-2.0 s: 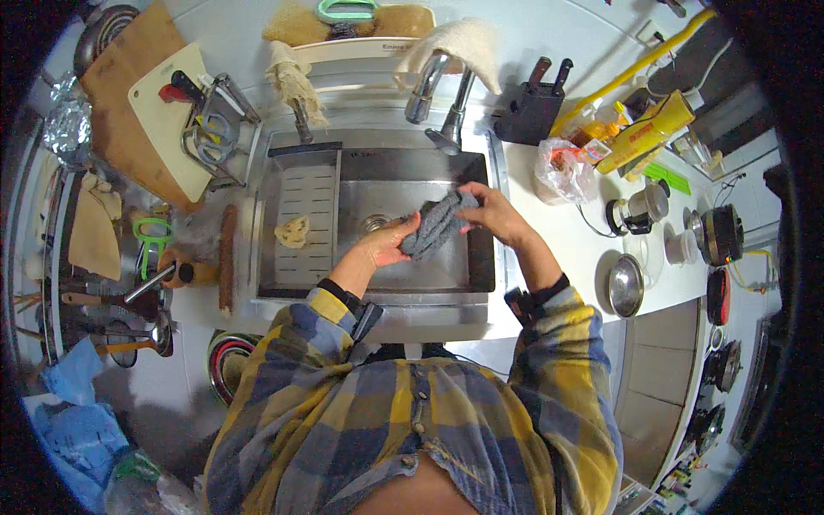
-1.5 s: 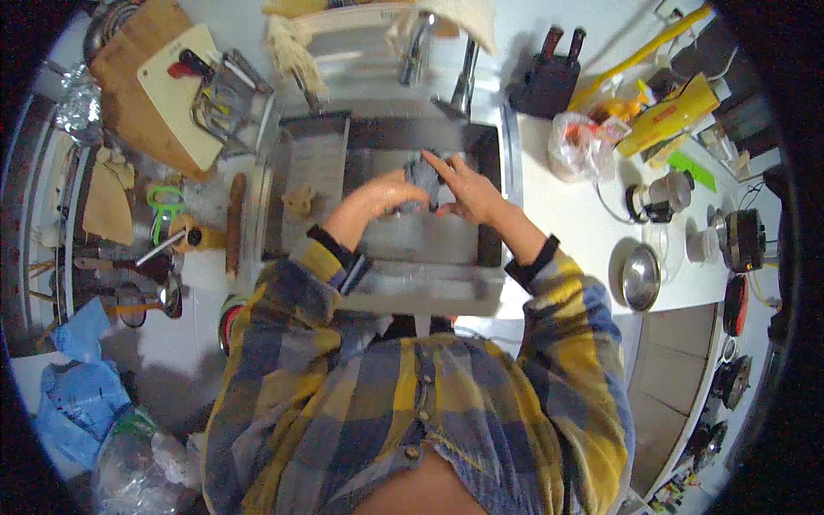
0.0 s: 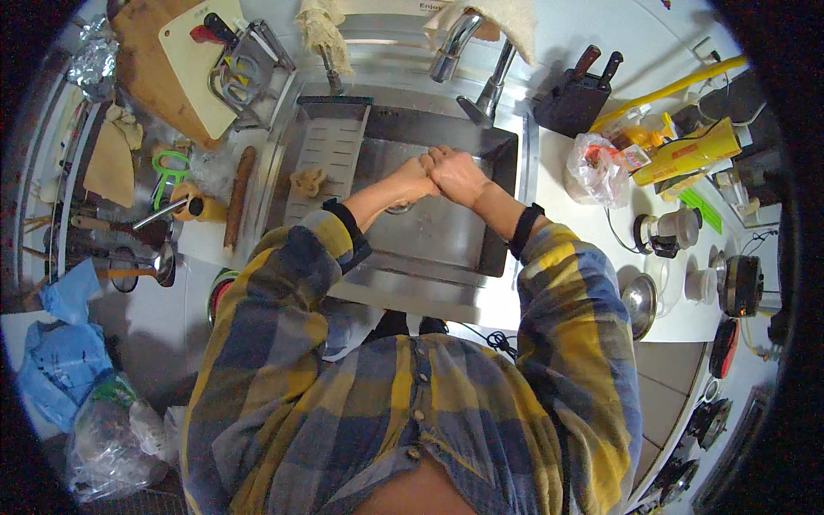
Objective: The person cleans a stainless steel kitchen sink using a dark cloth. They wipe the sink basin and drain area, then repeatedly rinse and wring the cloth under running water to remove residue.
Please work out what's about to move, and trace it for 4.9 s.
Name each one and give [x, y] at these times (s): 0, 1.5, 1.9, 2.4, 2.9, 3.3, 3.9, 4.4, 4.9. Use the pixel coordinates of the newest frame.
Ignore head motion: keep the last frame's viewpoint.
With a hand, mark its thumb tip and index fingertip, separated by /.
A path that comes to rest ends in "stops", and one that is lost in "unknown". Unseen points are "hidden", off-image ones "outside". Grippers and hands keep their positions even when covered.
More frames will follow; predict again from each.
dark gray cleaning cloth: hidden [422, 193] [423, 183] [423, 177] [421, 195] [420, 206] [433, 206] [476, 201] [532, 157]
left hand: [443, 194]/[435, 181] [428, 196]/[424, 202] [446, 209]/[436, 207] [427, 196]/[413, 190] [418, 206]/[412, 194] [414, 220]/[406, 196] [435, 229]/[420, 203] [437, 212]/[434, 204] [423, 234]/[422, 227]
right hand: [432, 174]/[427, 162] [434, 198]/[423, 167] [432, 185]/[419, 169] [431, 190]/[432, 184] [424, 208]/[428, 205] [414, 228]/[416, 215] [430, 205]/[439, 204] [493, 199]/[488, 189] [509, 168]/[519, 145]

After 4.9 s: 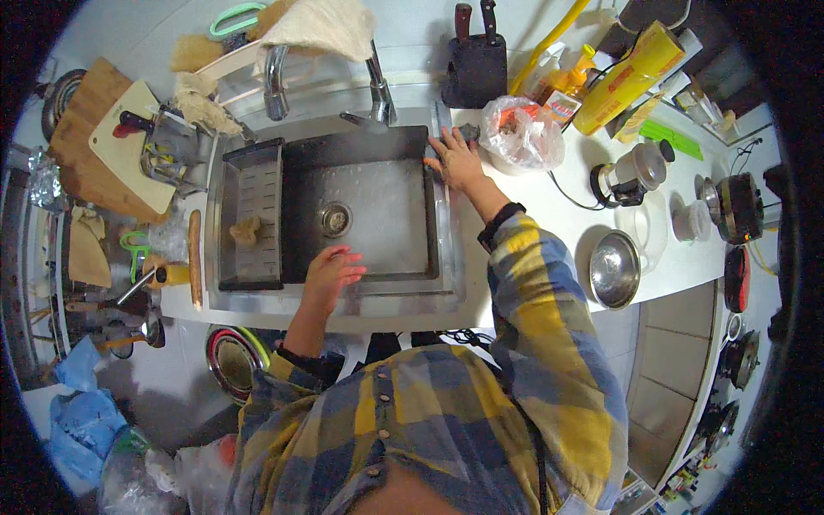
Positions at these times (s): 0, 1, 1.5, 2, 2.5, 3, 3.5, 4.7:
dark gray cleaning cloth: [451, 144] [549, 273] [472, 241] [554, 285] [459, 208] [433, 294] [251, 309] [391, 225]
left hand: [346, 254]/[347, 247] [348, 264]/[354, 260] [354, 255]/[361, 254] [333, 257]/[340, 252] [301, 265]/[309, 259] [228, 264]/[236, 254] [178, 280]/[185, 269] [276, 247]/[286, 238]
right hand: [429, 163]/[434, 136] [529, 285]/[546, 263] [452, 271]/[461, 240] [541, 292]/[568, 277] [441, 242]/[441, 211] [435, 321]/[415, 298] [270, 323]/[247, 312] [389, 241]/[388, 211]

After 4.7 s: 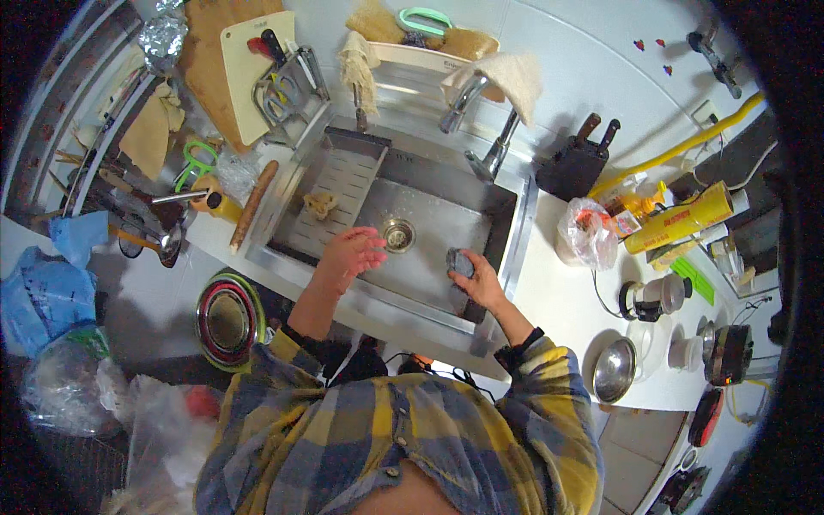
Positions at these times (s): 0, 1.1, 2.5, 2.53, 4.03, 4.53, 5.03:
dark gray cleaning cloth: [460, 264] [459, 156] [445, 250] [442, 247] [444, 231] [419, 218] [441, 210]
left hand: [365, 235]/[373, 232] [376, 229]/[386, 232] [386, 240]/[392, 246] [391, 241]/[395, 248] [404, 211]/[394, 210] [401, 183]/[415, 178] [398, 182]/[399, 181]
right hand: [452, 277]/[462, 251] [447, 167]/[457, 150] [462, 236]/[456, 241] [462, 231]/[453, 239] [487, 206]/[479, 219] [463, 199]/[456, 209] [486, 184]/[480, 187]

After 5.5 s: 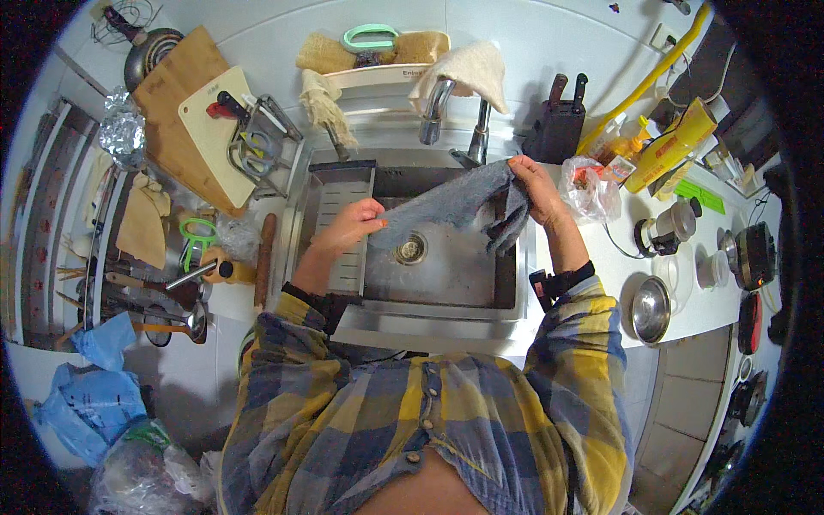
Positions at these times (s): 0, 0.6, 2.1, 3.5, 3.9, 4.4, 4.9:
dark gray cleaning cloth: [457, 203] [437, 213] [433, 234] [413, 217] [419, 217] [413, 215] [421, 234]
left hand: [384, 223]/[385, 218] [369, 193]/[363, 188] [430, 214]/[433, 190] [393, 203]/[411, 199] [392, 197]/[414, 196] [396, 195]/[412, 194] [407, 210]/[411, 204]
right hand: [512, 162]/[508, 166] [475, 224]/[473, 222] [461, 188]/[458, 180] [440, 276]/[436, 268] [459, 157]/[459, 143] [461, 175]/[460, 164] [430, 225]/[425, 222]

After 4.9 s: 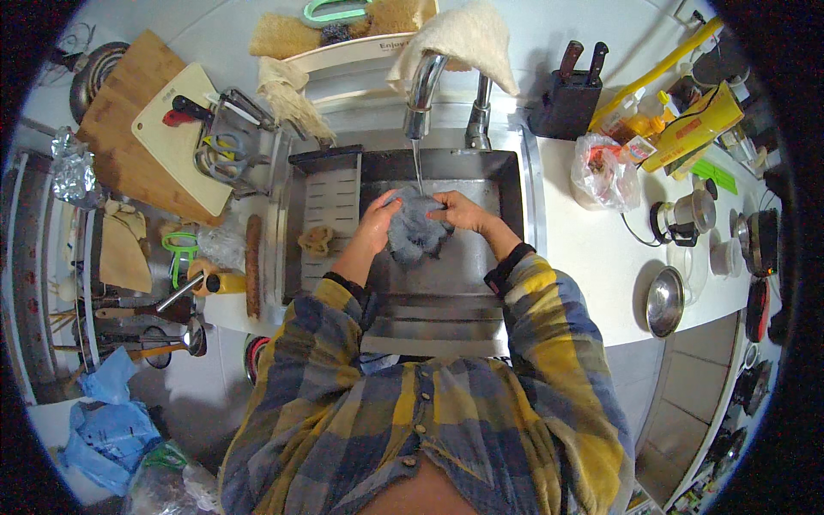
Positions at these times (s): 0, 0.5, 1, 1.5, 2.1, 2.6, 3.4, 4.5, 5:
dark gray cleaning cloth: [417, 225] [421, 207] [430, 229] [424, 235] [422, 206] [420, 231] [398, 225] [409, 212] [406, 217]
left hand: [399, 199]/[404, 191] [415, 194]/[436, 201] [429, 208]/[440, 211] [422, 213]/[436, 213] [413, 205]/[435, 216] [428, 211]/[439, 214] [409, 220]/[426, 215] [401, 219]/[410, 224] [418, 206]/[429, 207]
right hand: [426, 215]/[421, 212] [411, 211]/[425, 214] [437, 192]/[443, 202] [424, 200]/[433, 210] [411, 209]/[420, 213] [426, 202]/[431, 213] [398, 219]/[405, 230] [394, 227]/[399, 234] [403, 220]/[410, 229]

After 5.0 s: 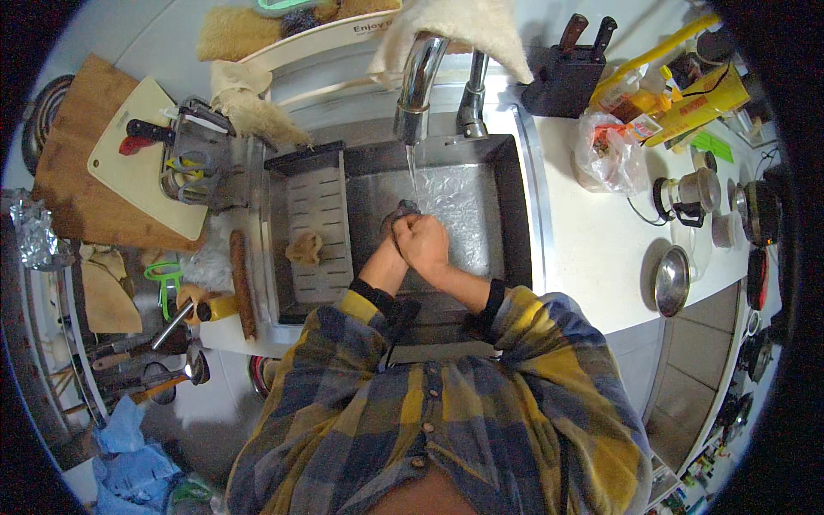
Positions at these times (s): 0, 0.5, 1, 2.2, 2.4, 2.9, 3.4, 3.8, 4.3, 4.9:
dark gray cleaning cloth: [400, 215] [426, 219] [412, 231] [426, 224] [409, 218] [429, 220] [428, 214] [408, 228] [418, 223] [426, 221]
left hand: [412, 201]/[424, 201] [426, 217]/[425, 217] [417, 217]/[418, 209] [417, 200]/[432, 197] [416, 199]/[431, 199] [407, 192]/[428, 196] [402, 201]/[418, 206] [401, 205]/[419, 210] [421, 197]/[435, 200] [406, 198]/[425, 200]
right hand: [397, 221]/[405, 228] [447, 206]/[451, 205] [415, 181]/[422, 186] [428, 187]/[434, 197] [413, 198]/[420, 207] [438, 194]/[436, 205] [440, 194]/[436, 196] [393, 227]/[404, 226] [417, 191]/[426, 197] [434, 192]/[442, 200]

